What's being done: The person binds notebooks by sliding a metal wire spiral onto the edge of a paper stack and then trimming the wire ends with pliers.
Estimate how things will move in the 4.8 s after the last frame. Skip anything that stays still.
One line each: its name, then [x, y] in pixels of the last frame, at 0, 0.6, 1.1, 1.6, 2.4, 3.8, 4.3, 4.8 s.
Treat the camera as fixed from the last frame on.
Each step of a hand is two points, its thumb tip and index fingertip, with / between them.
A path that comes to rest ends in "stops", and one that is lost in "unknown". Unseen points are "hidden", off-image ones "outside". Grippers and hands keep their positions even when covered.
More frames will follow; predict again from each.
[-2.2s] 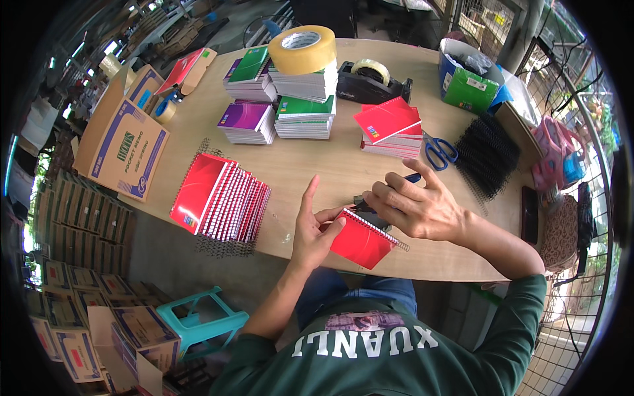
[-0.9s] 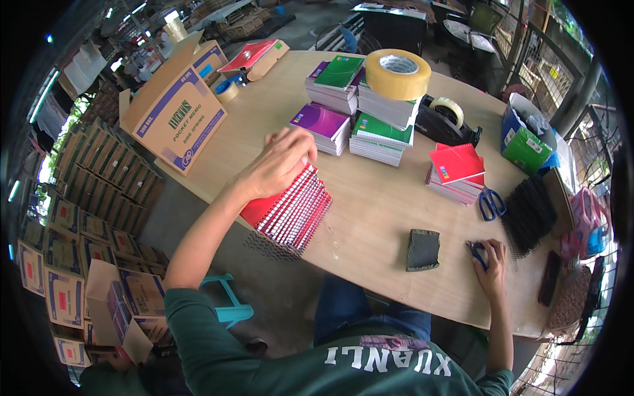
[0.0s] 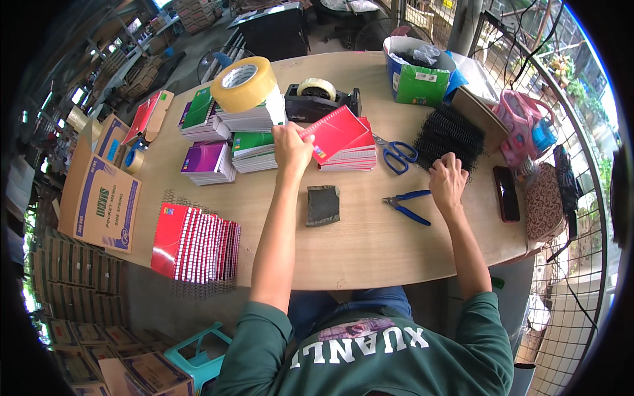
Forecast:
red notebook: [333, 134] [341, 251] [342, 245] [338, 241] [331, 241] [332, 243] [332, 241] [349, 246]
dark curved rubber pad: [323, 205] [323, 205] [323, 205] [323, 205] [323, 205] [323, 205] [384, 232] [369, 227]
black wire spiral: hidden [387, 234] [379, 245] [382, 239] [378, 237] [387, 242] [399, 254] [380, 254]
left hand: [310, 135]/[301, 131] [333, 247]/[323, 242] [336, 243]/[323, 239] [336, 243]/[321, 239] [340, 242]/[318, 236] [354, 249]/[320, 237] [357, 250]/[324, 235] [363, 252]/[330, 233]
right hand: [436, 171]/[440, 167] [386, 236]/[378, 231] [376, 249]/[371, 240] [376, 243]/[376, 235] [373, 242]/[371, 234] [339, 225]/[332, 196] [383, 237]/[374, 232] [373, 232]/[369, 224]

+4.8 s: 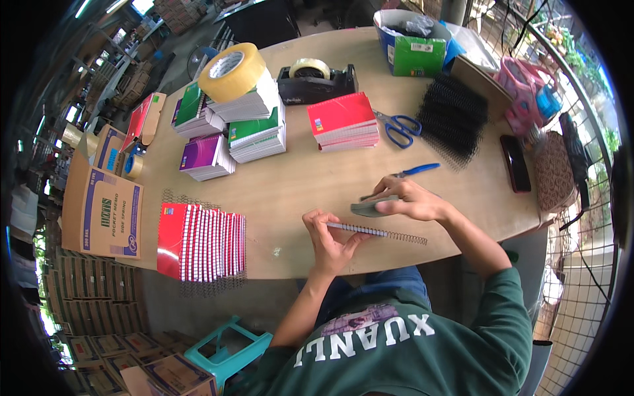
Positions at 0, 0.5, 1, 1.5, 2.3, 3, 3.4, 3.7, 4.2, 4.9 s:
red notebook: [355, 229] [357, 235] [358, 230] [359, 233] [169, 223] [169, 239] stops
red notebook: [341, 113] [341, 113] [341, 113] [341, 113] [341, 113] [341, 113] [345, 113] [316, 108] [342, 232] [345, 231]
blue-handled cutting pliers: [412, 173] [412, 173] [409, 182] [365, 198] [424, 171] [427, 183] stops
dark curved rubber pad: [373, 207] [353, 219] [350, 196] [350, 196] [350, 196] [323, 189] [319, 186] stops
black wire spiral: [388, 235] [367, 240] [366, 216] [369, 219] [142, 219] [157, 232] stops
left hand: [370, 235]/[334, 218] [326, 223]/[303, 202] [326, 220]/[301, 196] [332, 219]/[299, 188] [150, 258]/[136, 243] [203, 260]/[166, 239] [322, 113]/[305, 113] [301, 114]/[287, 106] [342, 231]/[330, 224] [345, 229]/[331, 226]
right hand: [378, 213]/[373, 204] [358, 219]/[351, 207] [410, 192]/[412, 164] [376, 204]/[357, 189] [424, 178]/[424, 162] [351, 211]/[335, 192] [426, 150]/[427, 144] [440, 137]/[443, 133] [395, 207]/[386, 199] [387, 225]/[382, 220]

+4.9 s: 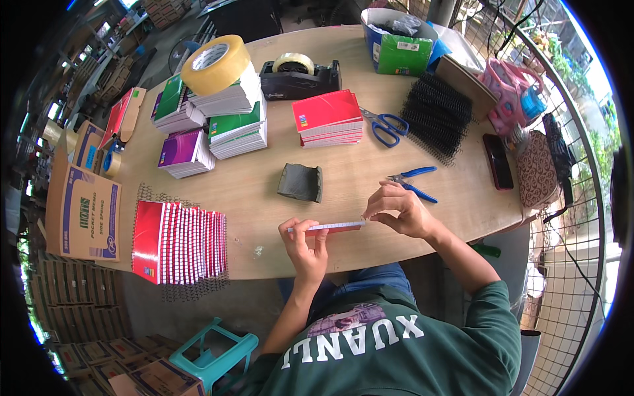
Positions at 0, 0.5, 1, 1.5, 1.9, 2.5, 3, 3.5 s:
red notebook: [329, 229] [327, 226] [329, 229] [329, 228] [336, 227] [344, 230] [345, 229] [351, 228]
dark curved rubber pad: [300, 182] [300, 182] [300, 182] [365, 208] [370, 206] [364, 208] [347, 216] [347, 202]
black wire spiral: [374, 216] [371, 215] [384, 215] [396, 237] [389, 233] [382, 238] [371, 235] [367, 223]
left hand: [329, 226]/[314, 223] [328, 226]/[313, 223] [337, 232]/[314, 224] [345, 231]/[314, 219] [351, 231]/[319, 217] [356, 233]/[322, 218] [346, 229]/[318, 214] [319, 220]/[298, 202]
right hand: [372, 222]/[367, 217] [366, 223]/[364, 214] [343, 197]/[311, 170] [376, 218]/[364, 217] [371, 220]/[364, 214] [366, 216]/[355, 215] [358, 214]/[348, 205] [348, 206]/[347, 204]

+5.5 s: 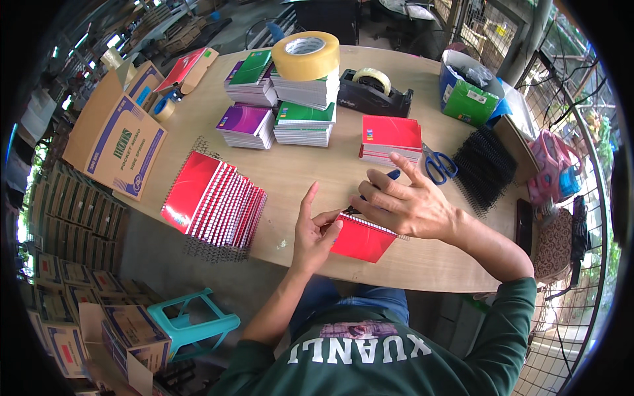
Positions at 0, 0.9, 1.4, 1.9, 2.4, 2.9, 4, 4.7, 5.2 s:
red notebook: [361, 239] [188, 211] [191, 190] stops
red notebook: [391, 132] [391, 132] [391, 132] [386, 128] [356, 232] [356, 228] [358, 230] [360, 233] [366, 238]
blue-handled cutting pliers: [374, 193] [431, 216] [441, 213] stops
dark curved rubber pad: hidden [387, 203] [370, 184] [372, 184] [372, 184] [372, 184] [365, 183] [394, 228] [404, 218]
black wire spiral: [374, 226] [186, 159] [179, 177] stops
black wire spiral: hidden hidden hidden hidden [463, 195] [401, 226] [402, 235] [405, 253] [407, 259]
left hand: [342, 221]/[315, 184] [223, 165]/[224, 168] [364, 129]/[346, 118] [357, 123]/[351, 111] [352, 225]/[345, 216] [356, 228]/[346, 221] [374, 239]/[348, 222] [368, 240]/[341, 218] [376, 244]/[349, 220]
right hand: [381, 212]/[360, 200] [435, 224]/[438, 205] [378, 215]/[375, 192] [475, 189]/[477, 185] [467, 203]/[461, 186] [397, 228]/[392, 221] [353, 197]/[375, 177] [404, 233]/[392, 225] [406, 225]/[395, 216]

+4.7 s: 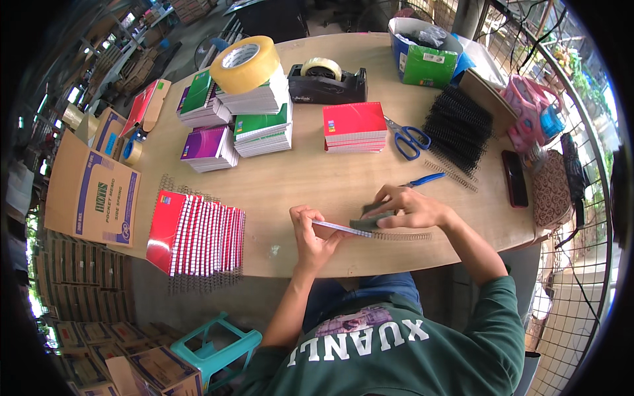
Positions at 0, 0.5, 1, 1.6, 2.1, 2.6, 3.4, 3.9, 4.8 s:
red notebook: [343, 229] [350, 232] [352, 232] [356, 235] [363, 222] [339, 233] [304, 245] [315, 244] [172, 230]
blue-handled cutting pliers: [423, 183] [423, 183] [423, 183] [423, 183] [423, 183] [419, 202] [254, 226] [291, 226] [416, 192]
dark curved rubber pad: [371, 219] [377, 207] [353, 221] [357, 213] [344, 202] [339, 235] stops
black wire spiral: [394, 237] [398, 242] [386, 240] [378, 239] [373, 220] [345, 220] [313, 231] [321, 231] [152, 222]
left hand: [353, 233]/[320, 219] [363, 235]/[328, 219] [365, 237]/[330, 217] [328, 226]/[309, 207] [335, 223]/[311, 200] [313, 229]/[281, 209] [275, 234]/[236, 212] [284, 230]/[242, 206] [153, 255]/[149, 249]
right hand: [386, 218]/[373, 212] [385, 210]/[374, 203] [367, 224]/[365, 216] [363, 226]/[359, 217] [363, 208]/[356, 194] [421, 198]/[421, 182] [298, 211]/[265, 212] [326, 215]/[307, 200] [423, 196]/[424, 170]

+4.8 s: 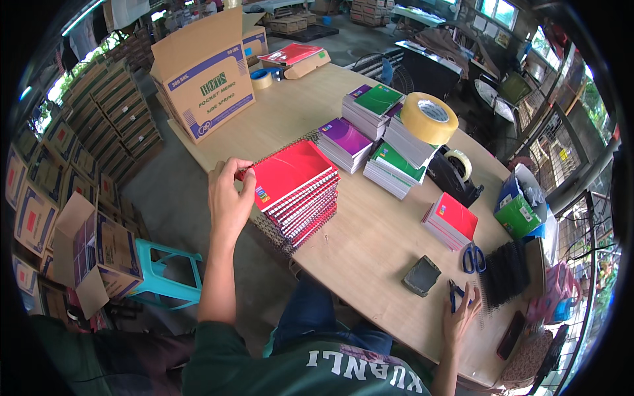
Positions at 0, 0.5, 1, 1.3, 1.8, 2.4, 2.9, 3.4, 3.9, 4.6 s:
red notebook: [456, 216] [456, 216] [451, 209] [405, 272] [397, 283] [399, 282] [409, 282] [412, 280] [409, 286] [404, 286]
dark curved rubber pad: [422, 275] [414, 250] [403, 247] [403, 247] [403, 247] [403, 247] [403, 247] [403, 247] [402, 245] [445, 292]
black wire spiral: hidden hidden [487, 284] [462, 305] [434, 292] [431, 293] [431, 289] [432, 288] [435, 307] [437, 315]
left hand: [249, 172]/[249, 165] [441, 225]/[440, 190] [438, 194]/[432, 185] [381, 254]/[403, 245] [394, 274]/[392, 265] [396, 277]/[394, 268] [399, 278]/[402, 271] [402, 276]/[403, 269] [409, 283]/[406, 270] [410, 291]/[402, 269]
right hand: [454, 301]/[470, 284] [407, 270]/[413, 254] [485, 287]/[489, 284] [457, 304]/[459, 297] [427, 293]/[430, 286] [426, 294]/[427, 287] [428, 293]/[429, 285] [427, 282]/[426, 281] [421, 265]/[398, 247] [440, 297]/[426, 285]

